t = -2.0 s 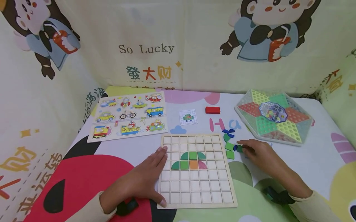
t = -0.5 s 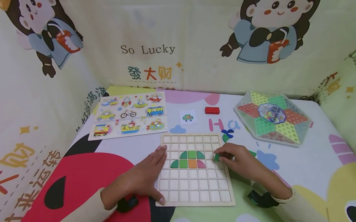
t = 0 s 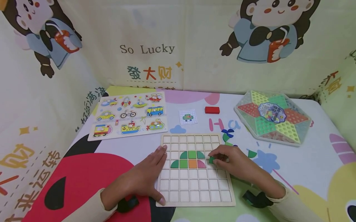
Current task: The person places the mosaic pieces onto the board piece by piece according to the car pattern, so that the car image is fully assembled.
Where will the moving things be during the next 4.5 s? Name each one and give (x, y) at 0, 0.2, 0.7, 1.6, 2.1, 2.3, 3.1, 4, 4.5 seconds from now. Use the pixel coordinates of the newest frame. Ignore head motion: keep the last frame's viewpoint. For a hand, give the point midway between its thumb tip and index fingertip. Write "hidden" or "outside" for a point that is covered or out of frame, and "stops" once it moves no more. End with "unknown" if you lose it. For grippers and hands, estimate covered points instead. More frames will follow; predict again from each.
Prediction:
right hand: (212, 161) (211, 163) (209, 165) (212, 160) (222, 150) (227, 143) (231, 136) (225, 139) (224, 139)

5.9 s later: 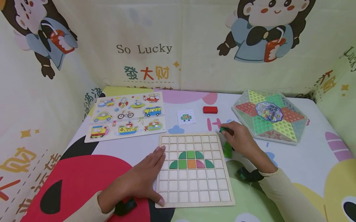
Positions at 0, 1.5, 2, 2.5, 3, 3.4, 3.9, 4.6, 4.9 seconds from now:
dark green quarter-circle tile: (223, 129) (179, 166) (170, 176) (172, 175) stops
right hand: (222, 131) (176, 170) (167, 178) (169, 176) (170, 176) (170, 176) (178, 173) (196, 164) (206, 157)

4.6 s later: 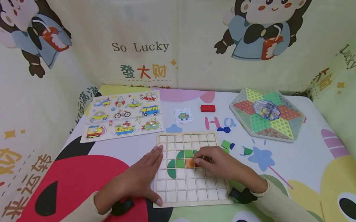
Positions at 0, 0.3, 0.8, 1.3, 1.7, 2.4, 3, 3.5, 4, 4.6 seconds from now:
light green square tile: (226, 144) (226, 144) (226, 144) (226, 144) (226, 144) (232, 139) (250, 132) (250, 132) (238, 141) (249, 169)
right hand: (194, 164) (205, 156) (224, 142) (230, 141) (227, 144) (235, 138) (251, 131) (252, 132) (240, 139) (251, 169)

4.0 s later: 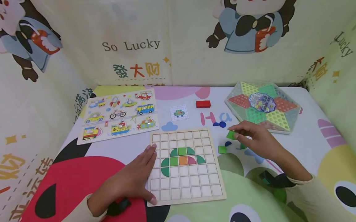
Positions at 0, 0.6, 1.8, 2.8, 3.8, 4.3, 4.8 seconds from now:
light green square tile: (231, 135) (244, 163) (276, 193) (223, 159) (180, 168) (173, 170) (173, 171)
light green square tile: (280, 194) (280, 194) (280, 197) (252, 136) stops
right hand: (234, 134) (247, 163) (277, 190) (224, 157) (180, 168) (172, 169) (171, 171)

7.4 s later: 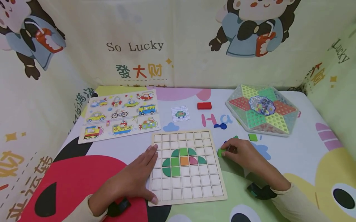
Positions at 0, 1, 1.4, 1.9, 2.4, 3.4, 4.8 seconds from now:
light green square tile: (221, 152) (204, 153) (190, 161) (185, 168) (184, 171) stops
right hand: (223, 153) (202, 154) (189, 161) (184, 169) (183, 171) (200, 159) (261, 138)

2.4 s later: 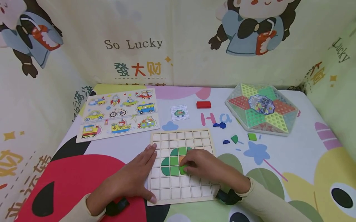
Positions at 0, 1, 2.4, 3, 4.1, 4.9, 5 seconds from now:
light green square tile: (252, 136) (252, 136) (252, 136) (249, 139) (225, 145) (203, 162) (200, 166)
right hand: (182, 170) (199, 159) (260, 138) (251, 139) (224, 145) (202, 163) (198, 167)

